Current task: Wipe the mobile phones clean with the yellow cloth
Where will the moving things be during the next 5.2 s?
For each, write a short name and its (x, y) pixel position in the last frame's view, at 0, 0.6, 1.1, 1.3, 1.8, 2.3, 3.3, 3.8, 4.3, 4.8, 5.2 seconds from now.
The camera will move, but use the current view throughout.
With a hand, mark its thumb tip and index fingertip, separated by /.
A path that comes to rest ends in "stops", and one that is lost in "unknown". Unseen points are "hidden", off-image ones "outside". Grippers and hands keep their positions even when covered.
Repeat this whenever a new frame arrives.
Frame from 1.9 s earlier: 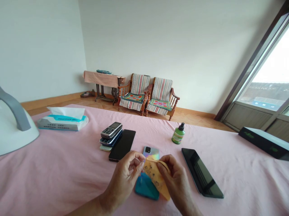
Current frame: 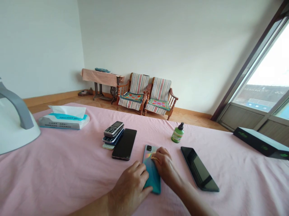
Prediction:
yellow cloth: (154, 157) (153, 150) (154, 149) (152, 158) (152, 154) (152, 147) (148, 147) (146, 148) (147, 149) (147, 153) (147, 153)
right hand: (155, 157)/(152, 164) (154, 151)/(151, 156) (155, 151)/(151, 156) (154, 157)/(149, 161) (155, 154)/(150, 157) (154, 148)/(150, 152) (150, 146)/(145, 150) (150, 147)/(145, 151) (150, 150)/(145, 153) (151, 153)/(147, 158) (152, 154)/(147, 158)

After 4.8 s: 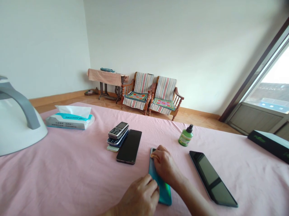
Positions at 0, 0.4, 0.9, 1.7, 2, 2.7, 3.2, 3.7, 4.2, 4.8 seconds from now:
yellow cloth: (153, 156) (154, 156) (153, 158) (153, 152) (160, 151) (155, 148) (154, 158) (154, 171) (153, 166) (151, 166)
left hand: (158, 195)/(158, 195) (158, 195)/(158, 196) (157, 195)/(159, 195) (154, 197)/(160, 195) (155, 196)/(159, 197) (157, 195)/(160, 196) (155, 202)/(159, 196) (150, 200)/(155, 192) (142, 188)/(151, 186) (138, 173)/(149, 166)
right hand: (157, 157)/(153, 162) (158, 158)/(153, 162) (157, 159)/(152, 164) (156, 152)/(150, 155) (163, 153)/(157, 154) (158, 149)/(151, 152) (158, 161)/(151, 166) (162, 182)/(152, 184) (159, 171)/(150, 173) (158, 174)/(146, 171)

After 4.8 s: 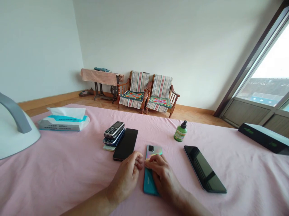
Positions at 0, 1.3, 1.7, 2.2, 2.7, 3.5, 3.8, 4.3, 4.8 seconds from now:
yellow cloth: (147, 163) (150, 158) (157, 155) (155, 154) (155, 154) (155, 152) (155, 153) (157, 154) (159, 184)
left hand: (134, 170)/(144, 162) (143, 173)/(147, 176) (144, 174)/(147, 175) (147, 179)/(148, 176) stops
right hand: (154, 169)/(142, 167) (155, 165)/(147, 166) (161, 159)/(153, 159) (159, 157)/(152, 159) (159, 156)/(152, 158) (160, 155)/(151, 154) (161, 158)/(152, 158) (163, 158)/(154, 157) (165, 194)/(152, 186)

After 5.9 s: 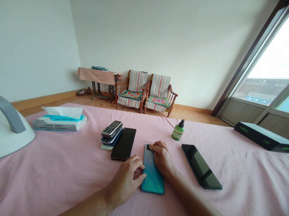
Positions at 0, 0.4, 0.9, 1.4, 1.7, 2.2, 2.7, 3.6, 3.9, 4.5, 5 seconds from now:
yellow cloth: (152, 148) (149, 148) (147, 146) (145, 146) (150, 145) (149, 146) (150, 154) (155, 172) (156, 184) (157, 166) (155, 154)
right hand: (156, 152)/(148, 151) (154, 153)/(145, 153) (153, 150)/(144, 152) (150, 149)/(142, 149) (154, 148)/(147, 148) (154, 149)/(145, 148) (155, 158)/(146, 159) (164, 181)/(150, 172) (165, 191)/(151, 187) (164, 174)/(151, 167) (161, 158)/(150, 155)

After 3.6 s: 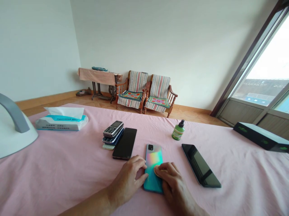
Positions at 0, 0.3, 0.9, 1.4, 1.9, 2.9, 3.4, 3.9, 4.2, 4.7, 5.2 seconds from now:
yellow cloth: (156, 170) (157, 182) (158, 165) (156, 153) (151, 166) (160, 186) (164, 167) (168, 165) (174, 165) (213, 158) (219, 162)
iridescent blue smartphone: (154, 167) (154, 167) (154, 167) (154, 167) (154, 167) (154, 167) (154, 167) (153, 158) (147, 155) (156, 162) (204, 163)
left hand: (146, 176)/(149, 172) (146, 175)/(149, 173) (146, 176)/(148, 173) (146, 176)/(148, 173) (145, 174)/(149, 173) (145, 172)/(149, 172) (156, 197)/(158, 173) (146, 179)/(157, 163) (143, 167)/(145, 153) (155, 166)/(149, 168) (204, 168)/(194, 168)
right hand: (165, 180)/(151, 171) (166, 189)/(152, 185) (165, 172)/(153, 166) (162, 158)/(151, 155) (159, 172)/(146, 169) (160, 188)/(155, 193) (161, 163)/(158, 167) (166, 156)/(162, 159) (173, 157)/(169, 160) (211, 151)/(208, 148) (218, 152)/(215, 152)

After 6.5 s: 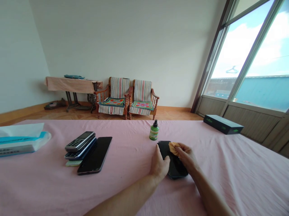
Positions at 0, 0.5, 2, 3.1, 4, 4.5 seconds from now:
yellow cloth: (174, 148) (175, 148) (151, 153) (143, 157) (136, 151) (133, 150)
black smartphone: (96, 155) (96, 155) (97, 155) (126, 171) (133, 174) (133, 174)
right hand: (173, 145)/(170, 145) (174, 144)/(172, 144) (152, 154)/(147, 155) (144, 157)/(139, 159) (140, 153)/(135, 158) (137, 154)/(130, 158)

